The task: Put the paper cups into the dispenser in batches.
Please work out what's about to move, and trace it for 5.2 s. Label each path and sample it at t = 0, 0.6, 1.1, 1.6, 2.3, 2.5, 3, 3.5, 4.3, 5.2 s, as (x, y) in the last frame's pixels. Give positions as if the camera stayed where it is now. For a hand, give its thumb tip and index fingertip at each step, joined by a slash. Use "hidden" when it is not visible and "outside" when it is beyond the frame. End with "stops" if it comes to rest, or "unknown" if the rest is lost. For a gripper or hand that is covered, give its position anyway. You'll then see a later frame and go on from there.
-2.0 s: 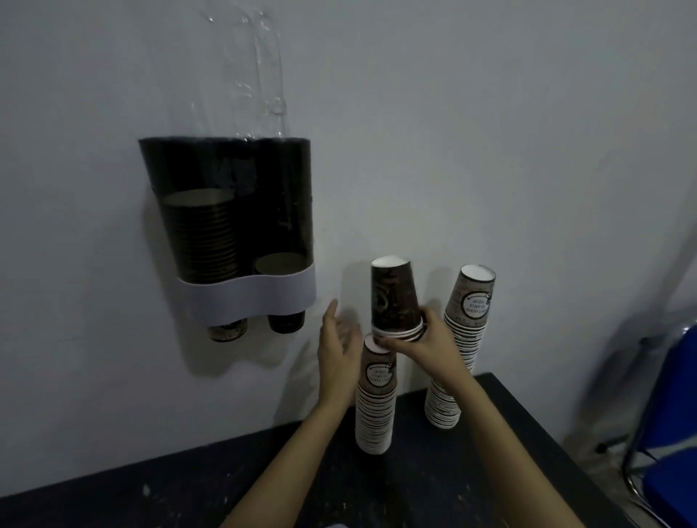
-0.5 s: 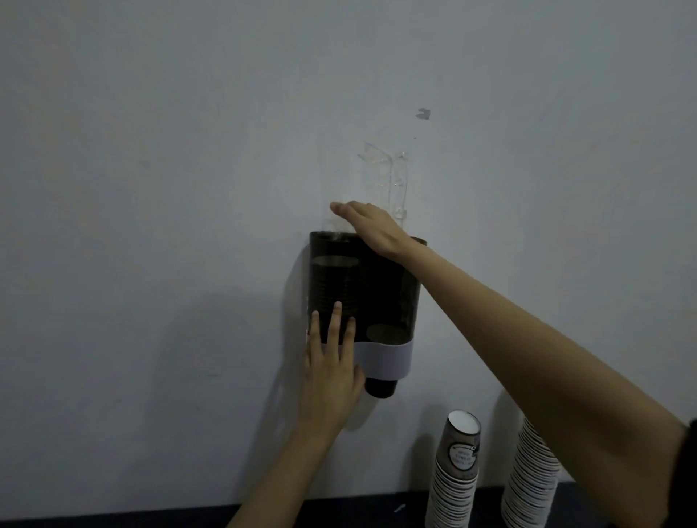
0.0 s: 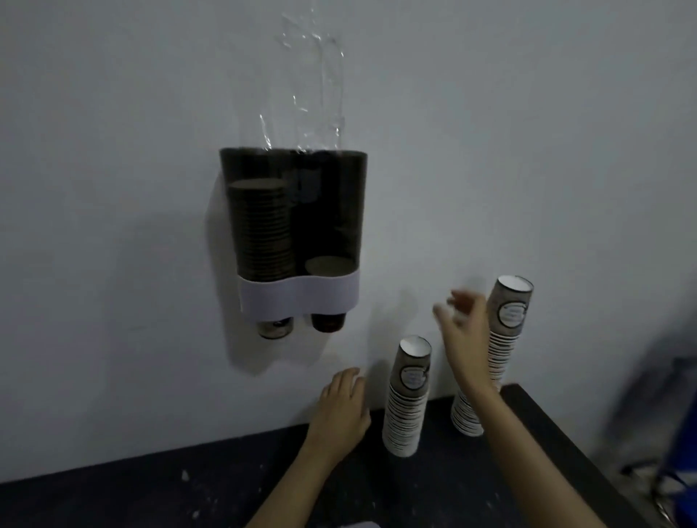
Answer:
small batch of grey printed paper cups: (412, 366) (415, 367) (444, 311) (384, 264) (259, 184) stops
small batch of grey printed paper cups: hidden hidden (412, 372) (412, 372) (412, 372) (412, 372) (412, 372) (417, 362) (435, 210) (329, 196)
left hand: (363, 400)/(368, 379) (406, 411)/(396, 382) (397, 373)/(373, 341) (344, 272)/(336, 243) (299, 336)/(294, 298) (314, 371)/(320, 348) (420, 423)/(377, 386) (420, 407)/(399, 394) (406, 291)/(376, 272) (322, 350)/(319, 295)
right hand: (430, 306)/(444, 292) (400, 400)/(421, 364) (418, 346)/(446, 318) (400, 269)/(420, 221) (244, 77)/(260, 83) (350, 153)/(340, 156) (398, 413)/(440, 370) (395, 389)/(418, 364) (457, 195)/(487, 138) (300, 141)/(312, 159)

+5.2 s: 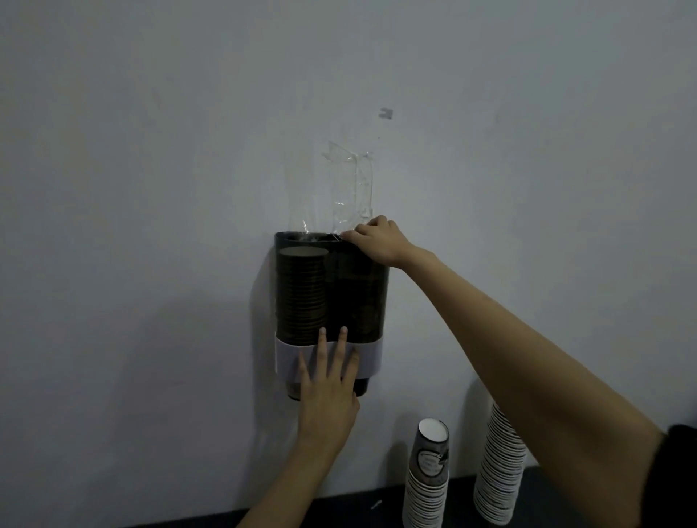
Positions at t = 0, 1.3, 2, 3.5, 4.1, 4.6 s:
small batch of grey printed paper cups: (358, 272) (357, 305) stops
left hand: (346, 413)/(345, 359) (357, 407)/(357, 395) (375, 403)/(364, 363) (365, 391)/(364, 381) (352, 382)/(358, 389) (351, 378)/(359, 388)
right hand: (338, 230)/(344, 240) (346, 249)/(349, 268) (346, 252)/(350, 273) (343, 251)/(349, 271) (310, 240)/(337, 269) (307, 245)/(337, 275)

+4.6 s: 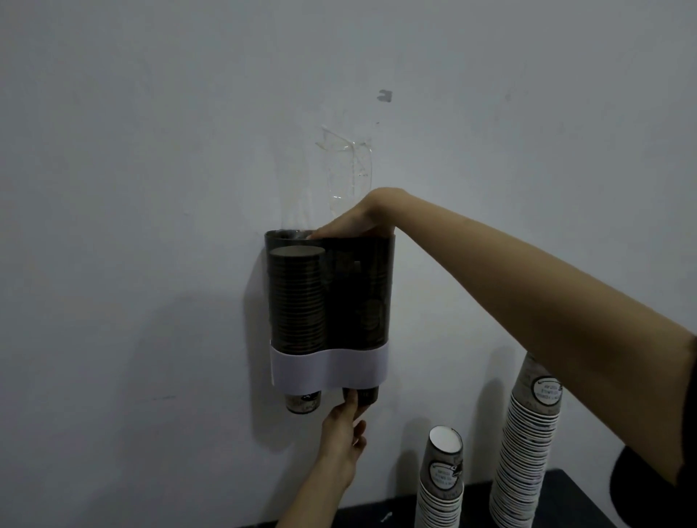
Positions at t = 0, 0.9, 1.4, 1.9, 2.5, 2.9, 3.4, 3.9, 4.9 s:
small batch of grey printed paper cups: (363, 307) (361, 301) (362, 313) (361, 320) (360, 333) stops
small batch of grey printed paper cups: (442, 461) (442, 461) (442, 461) (442, 461) (442, 461) (442, 461) (441, 460) (477, 398) (350, 223)
left hand: (354, 387)/(363, 396) (355, 385)/(363, 397) (354, 384)/(364, 395) (355, 388)/(365, 393) (370, 427)/(370, 430) (422, 512)/(397, 487) (442, 522)/(425, 488) (424, 450)/(415, 396) (319, 428)/(344, 356)
right hand: (301, 244)/(336, 276) (312, 239)/(327, 249) (316, 245)/(331, 271) (303, 243)/(329, 272) (344, 175)/(347, 217) (466, 450)/(472, 430) (424, 493)/(443, 454) (462, 443)/(482, 409) (332, 217)/(344, 194)

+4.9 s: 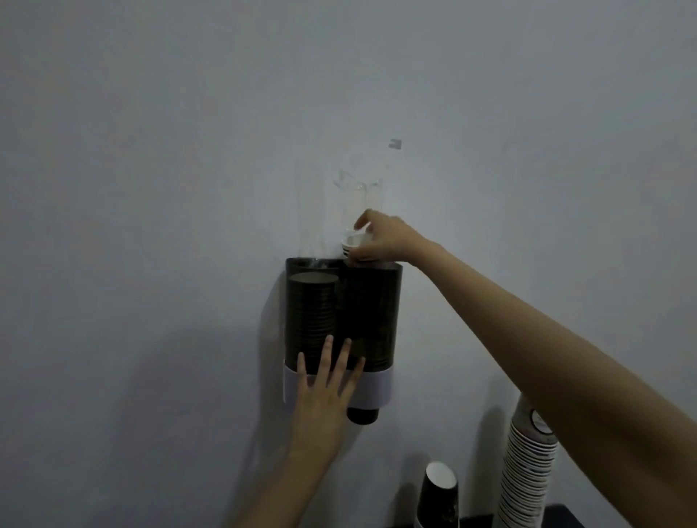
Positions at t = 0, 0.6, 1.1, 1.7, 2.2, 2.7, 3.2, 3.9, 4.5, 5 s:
small batch of grey printed paper cups: (362, 255) (370, 306) (367, 319) (369, 350) (369, 350) (369, 350) (369, 350) (369, 350) (369, 350) hidden
small batch of dark paper cups: (439, 494) (439, 494) (439, 494) (439, 494) (439, 494) (437, 504) (450, 457) (463, 344) (365, 259) (369, 335)
left hand: (327, 448)/(352, 378) (327, 427)/(350, 365) (328, 435)/(352, 367) (357, 444)/(367, 403) outside/(393, 508) outside/(423, 527) outside/(418, 522) (439, 336)/(421, 309) (351, 463)/(339, 397) (348, 455)/(336, 389)
right hand: (346, 249)/(357, 229) (352, 262)/(361, 284) (311, 264)/(342, 285) (375, 253)/(377, 256) (432, 511)/(469, 458) outside/(441, 514) (432, 492)/(453, 458) (473, 366)/(496, 309) (340, 254)/(357, 241) (347, 259)/(357, 273)

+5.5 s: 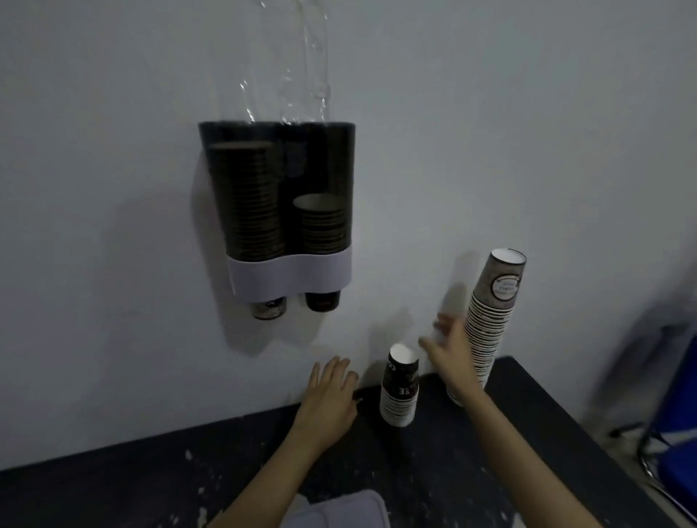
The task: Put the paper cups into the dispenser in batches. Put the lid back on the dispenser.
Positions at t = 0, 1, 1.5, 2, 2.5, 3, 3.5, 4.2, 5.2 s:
stack of dark lettered paper cups: (400, 385) (411, 359) (426, 161) (315, 65) (317, 125) (325, 183) stops
lavender dispenser lid: (340, 513) (340, 513) hidden hidden hidden hidden hidden hidden (332, 386)
left hand: (351, 410)/(351, 384) (370, 358)/(370, 359) (375, 260)/(378, 270) (337, 287)/(338, 291) (350, 294)/(352, 294) (346, 300)/(348, 301) (295, 311)/(245, 295) (300, 321)/(252, 301) (303, 462)/(295, 371)
right hand: (415, 338)/(433, 316) (440, 372)/(444, 312) (404, 130)/(488, 62) (277, 49)/outside (288, 101)/(327, 67) (305, 89)/(337, 74) (307, 313)/(338, 285) (313, 314)/(340, 290) (384, 446)/(377, 378)

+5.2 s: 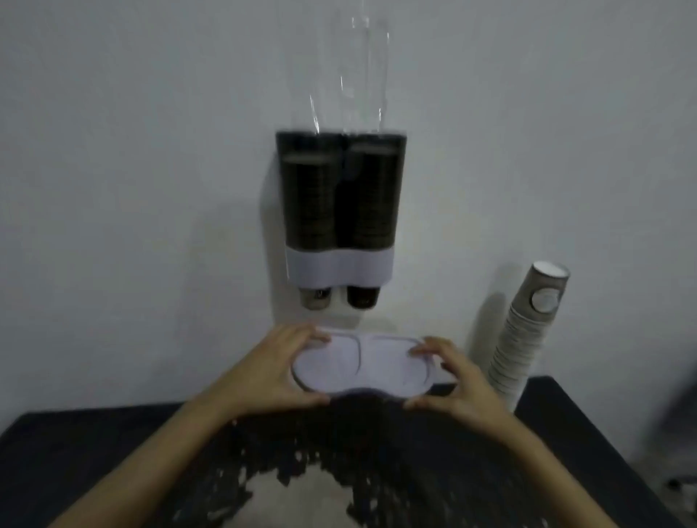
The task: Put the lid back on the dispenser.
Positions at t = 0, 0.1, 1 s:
lavender dispenser lid: (364, 364) (372, 255) (348, 125)
left hand: (336, 413)/(333, 342) (331, 301)/(329, 234) (315, 109)/(317, 127)
right hand: (407, 413)/(406, 357) (427, 304)/(422, 256) (368, 142)/(374, 131)

